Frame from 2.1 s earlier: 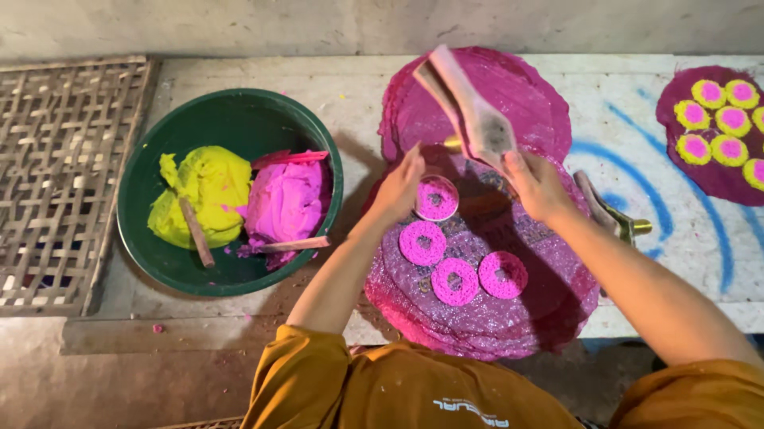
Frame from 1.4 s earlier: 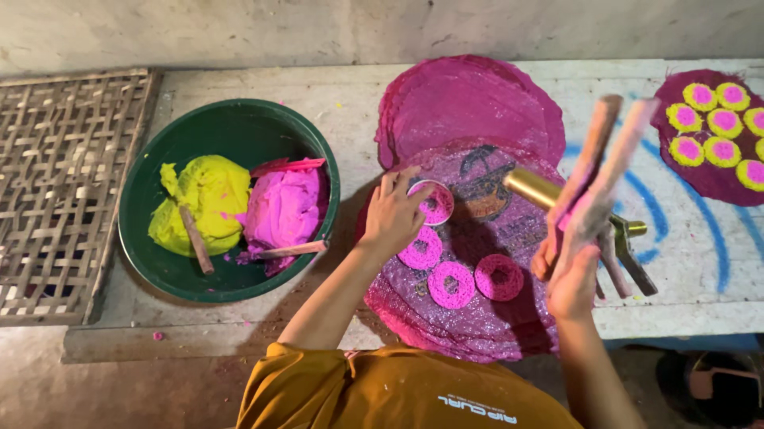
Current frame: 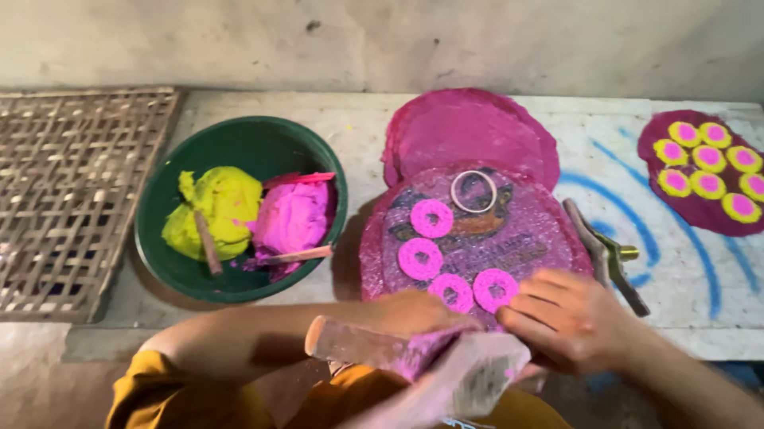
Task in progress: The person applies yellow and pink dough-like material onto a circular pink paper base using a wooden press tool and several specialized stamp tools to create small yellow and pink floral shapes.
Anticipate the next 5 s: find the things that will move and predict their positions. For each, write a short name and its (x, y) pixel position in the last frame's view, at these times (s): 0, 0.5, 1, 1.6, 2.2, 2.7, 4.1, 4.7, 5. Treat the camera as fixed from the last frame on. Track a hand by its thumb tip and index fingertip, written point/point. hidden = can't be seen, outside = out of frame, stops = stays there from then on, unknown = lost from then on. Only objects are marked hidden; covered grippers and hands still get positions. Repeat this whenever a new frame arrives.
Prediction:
wooden press half with brass barrel: (412, 355) (300, 418) (237, 299) (211, 283) (145, 252) (135, 253) (189, 252) (166, 260) (159, 255)
wooden press half with white plunger: (477, 372) (344, 420) (270, 261) (260, 238) (134, 194) (119, 192) (212, 206) (190, 214) (186, 200)
pink-stained wooden spatula: (296, 255) (296, 255) (296, 255) (284, 254) (273, 253) (289, 201) (258, 224) (252, 239) (253, 219)
left hand: (450, 379)/(482, 342) (291, 407)/(306, 376) (233, 328)/(265, 306) (220, 308)/(240, 294) (168, 237)/(143, 224) (159, 236)/(141, 233) (211, 249)/(196, 214) (194, 256)/(175, 217) (186, 246)/(176, 217)
right hand: (509, 378)/(505, 316) outside/(385, 395) (295, 226)/(278, 212) (239, 253)/(165, 268) (275, 255)/(277, 249) (263, 223)/(269, 226) (198, 248)/(197, 236) (192, 262)/(183, 245) (197, 250)/(191, 236)

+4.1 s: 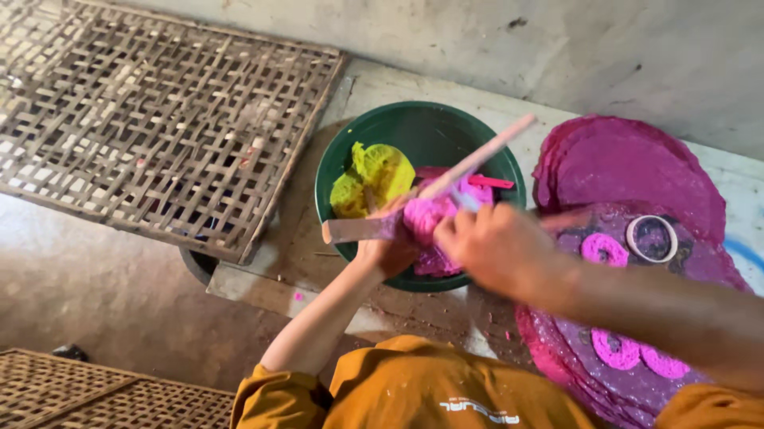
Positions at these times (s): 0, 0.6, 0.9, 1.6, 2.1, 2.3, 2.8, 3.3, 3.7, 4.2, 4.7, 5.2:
wooden press half with brass barrel: (403, 226) (401, 231) (392, 224) (402, 223) (386, 210) (388, 213) (357, 185) (368, 177) (388, 197) (532, 311) (660, 337) outside
wooden press half with white plunger: (442, 188) (441, 194) (437, 179) (439, 173) (422, 146) (420, 155) (371, 114) (378, 113) (441, 132) (695, 372) (744, 380) outside
pink-stained wooden spatula: (519, 226) (527, 243) (553, 228) (516, 248) (550, 208) (520, 226) (430, 238) (438, 233) (472, 255) (516, 249) stops
round glittery pink mesh sheet: (639, 310) (639, 310) (639, 310) (639, 310) (639, 310) (639, 310) (639, 310) (639, 310) (639, 310) (639, 310) (639, 310) (595, 296)
left hand: (427, 230)/(421, 191) (430, 236)/(423, 192) (424, 224)/(418, 191) (423, 226)/(415, 177) (413, 213)/(403, 168) (407, 206)/(399, 172) (376, 175)/(360, 151) (388, 183)/(374, 150) (413, 220)/(416, 206) (571, 335)/(567, 311) (664, 367)/(691, 349) (571, 204)/(555, 206)
right hand: (466, 234)/(461, 222) (476, 250)/(464, 230) (504, 244)/(494, 226) (462, 237)/(450, 217) (483, 220)/(467, 201) (457, 228)/(442, 206) (439, 250)/(429, 217) (449, 249)/(440, 221) (493, 255)/(501, 218) (669, 376)/(728, 358) outside/(723, 339) outside

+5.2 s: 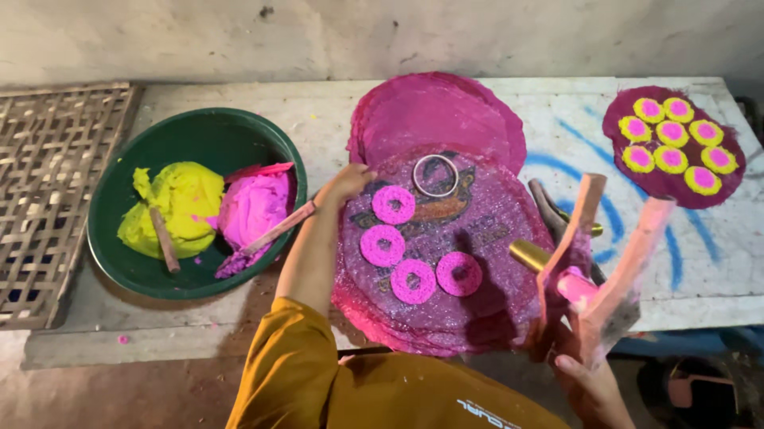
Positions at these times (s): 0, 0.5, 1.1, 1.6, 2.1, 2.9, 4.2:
wooden press half with brass barrel: (561, 272) (553, 256) (487, 245) (373, 278) (440, 258) (364, 261) (360, 212)
wooden press half with white plunger: (606, 307) (608, 285) (539, 274) (417, 261) (491, 235) (413, 229) (387, 202)
white ring mold: (436, 176) (436, 176) (362, 245) stops
round glittery pink mesh sheet: (442, 248) (441, 248) (411, 234) (411, 234) (423, 239) (416, 238) (416, 238)
left hand: (380, 172)/(374, 178) (343, 258)/(332, 251) (367, 276)/(351, 217) (305, 186)/(363, 168) (329, 186)/(326, 164) (277, 207)/(304, 152) (292, 154)/(306, 153)
right hand: (560, 362)/(564, 304) (562, 336)/(552, 277) (482, 330)/(483, 272) (461, 288)/(416, 317) (528, 258)/(547, 296) (471, 248)/(473, 298) (421, 220)/(434, 256)

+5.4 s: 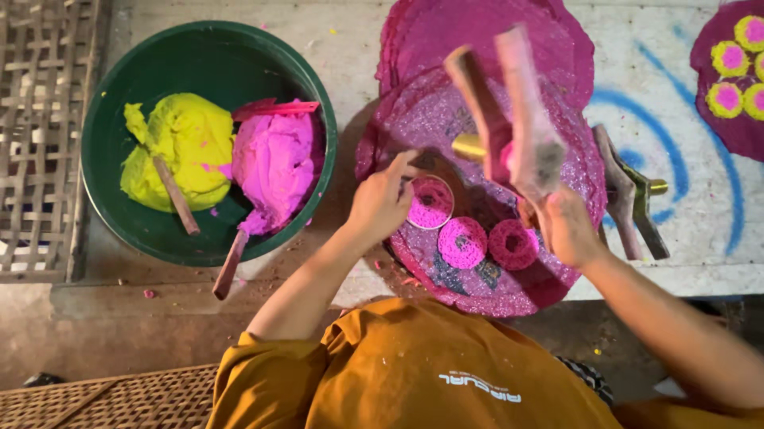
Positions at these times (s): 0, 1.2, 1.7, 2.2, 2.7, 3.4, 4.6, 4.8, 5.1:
wooden press half with brass barrel: (492, 145) (638, 250) (644, 263) (512, 195) (507, 185) (507, 177) (619, 221) (624, 224) (632, 234)
wooden press half with white plunger: (537, 155) (677, 286) (687, 301) (550, 185) (539, 175) (535, 170) (643, 233) (650, 237) (662, 245)
white ring mold: (427, 201) (451, 188) (496, 200) (489, 202) (489, 202) (489, 202) (498, 201) stops
left hand: (408, 184)/(414, 154) (446, 222)/(440, 145) (494, 221)/(500, 144) (448, 88)/(475, 105) (442, 100)/(460, 111) (444, 96)/(459, 109) (469, 202)/(468, 197) (482, 197)/(481, 192) (465, 212)/(480, 191)
right hand: (558, 197)/(519, 206) (661, 334)/(630, 264) (669, 352)/(612, 296) (578, 206)/(578, 262) (559, 196)/(573, 233) (556, 191)/(559, 208) (649, 272)/(592, 259) (650, 279)/(592, 261) (656, 293)/(594, 271)

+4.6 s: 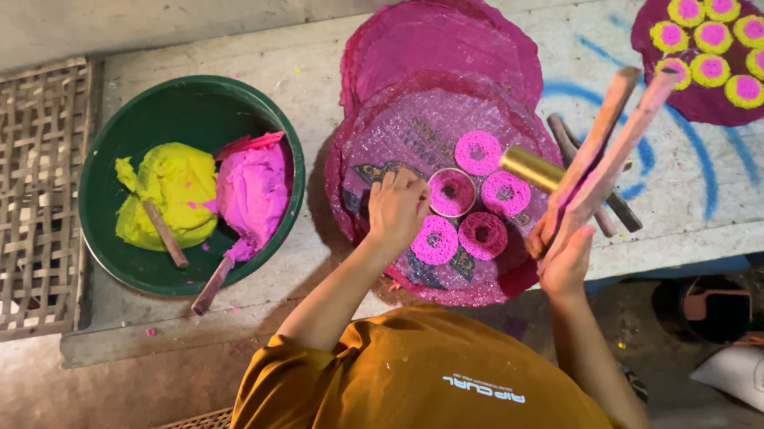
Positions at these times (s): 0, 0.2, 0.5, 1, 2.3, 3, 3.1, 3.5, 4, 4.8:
wooden press half with brass barrel: (566, 191) (573, 194) (585, 202) (593, 208) (596, 206) (529, 183) (470, 274) outside (195, 402) (126, 305)
wooden press half with white plunger: (590, 198) (599, 201) (614, 207) (621, 213) (624, 214) (568, 186) (515, 268) outside outside (162, 240)
white ring mold: (450, 193) (452, 192) (451, 190) (452, 192) (445, 192) (399, 143) stops
left hand: (427, 200)/(425, 195) (438, 193)/(436, 189) (424, 209)/(433, 188) (425, 217)/(442, 193) (451, 218)/(433, 159) (492, 237)/(496, 157) (503, 291)/(518, 247) outside/(455, 412) (213, 428)/(218, 400) (150, 339)/(161, 305)
right hand: (600, 232)/(553, 233) (606, 240)/(556, 236) (617, 253)/(562, 246) (621, 259)/(565, 251) (624, 259)/(573, 253) (560, 260)/(556, 237) (533, 311)/(555, 263) outside/(513, 404) outside/(369, 384) (138, 272)/(84, 308)

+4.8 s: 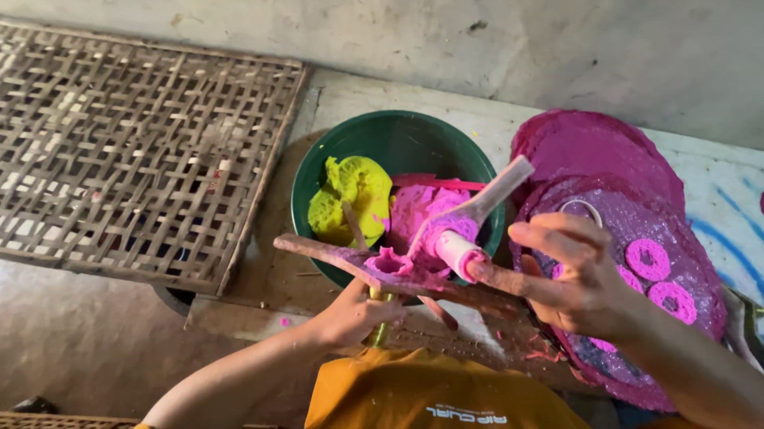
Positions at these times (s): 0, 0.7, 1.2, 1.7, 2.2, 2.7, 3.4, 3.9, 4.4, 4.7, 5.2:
wooden press half with brass barrel: (384, 274) (299, 245) (330, 233) (331, 224) (393, 246) (369, 256) (360, 210) (359, 197) (467, 281) (510, 312) (654, 355)
wooden press half with white plunger: (451, 232) (289, 180) (331, 171) (334, 169) (443, 185) (424, 196) (371, 141) (375, 139) (567, 242) (687, 338) (708, 373)
pink-stained wooden spatula: (436, 310) (440, 301) (471, 242) (478, 274) (535, 231) (544, 261) (421, 264) (430, 254) (473, 267) (501, 276) (501, 276)
left hand: (400, 315)/(418, 287) (330, 230)/(314, 217) (356, 227)/(338, 215) (354, 216)/(320, 186) (418, 261)/(409, 198) (399, 265)/(395, 219) (376, 207)/(362, 175) (369, 198)/(335, 145) (466, 304)/(482, 292) (558, 358)/(557, 322) (680, 393)/(682, 367)
right hand: (524, 261)/(483, 274) (433, 297)/(422, 261) (441, 250)/(447, 251) (493, 282)/(460, 280) (490, 247)/(471, 241) (502, 281)/(475, 249) (433, 285)/(425, 259) (445, 274)/(437, 248) (615, 275)/(590, 201) (681, 308)/(604, 318) (696, 407)/(739, 343)

